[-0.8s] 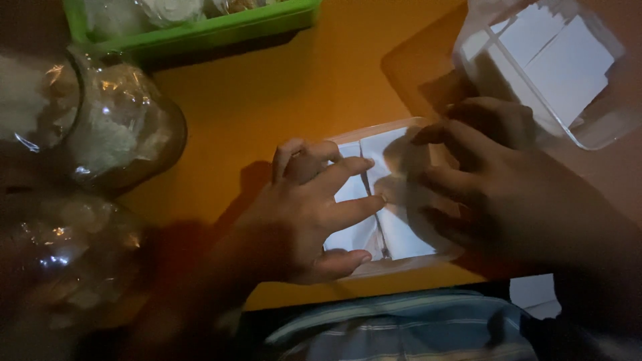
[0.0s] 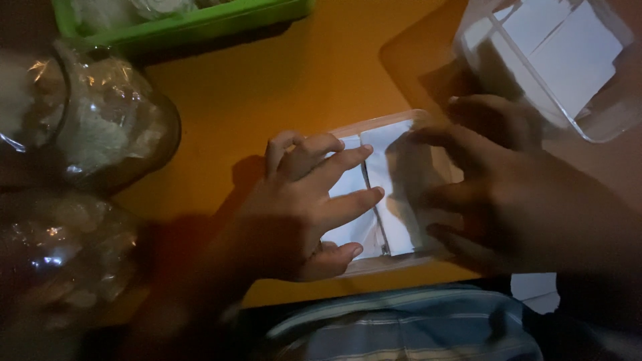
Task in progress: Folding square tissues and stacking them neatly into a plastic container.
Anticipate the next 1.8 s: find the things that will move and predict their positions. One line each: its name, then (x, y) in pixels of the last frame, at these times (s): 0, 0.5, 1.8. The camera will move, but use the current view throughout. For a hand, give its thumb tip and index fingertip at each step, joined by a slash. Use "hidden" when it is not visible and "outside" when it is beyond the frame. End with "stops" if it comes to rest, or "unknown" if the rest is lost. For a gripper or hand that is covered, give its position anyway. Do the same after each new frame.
folded white tissue: (397, 188) (396, 187) (413, 184)
left hand: (358, 249)/(376, 196) (352, 259)/(380, 205) (386, 251)/(380, 196)
right hand: (438, 237)/(426, 215) (444, 241)/(444, 222) (444, 218)/(431, 189)

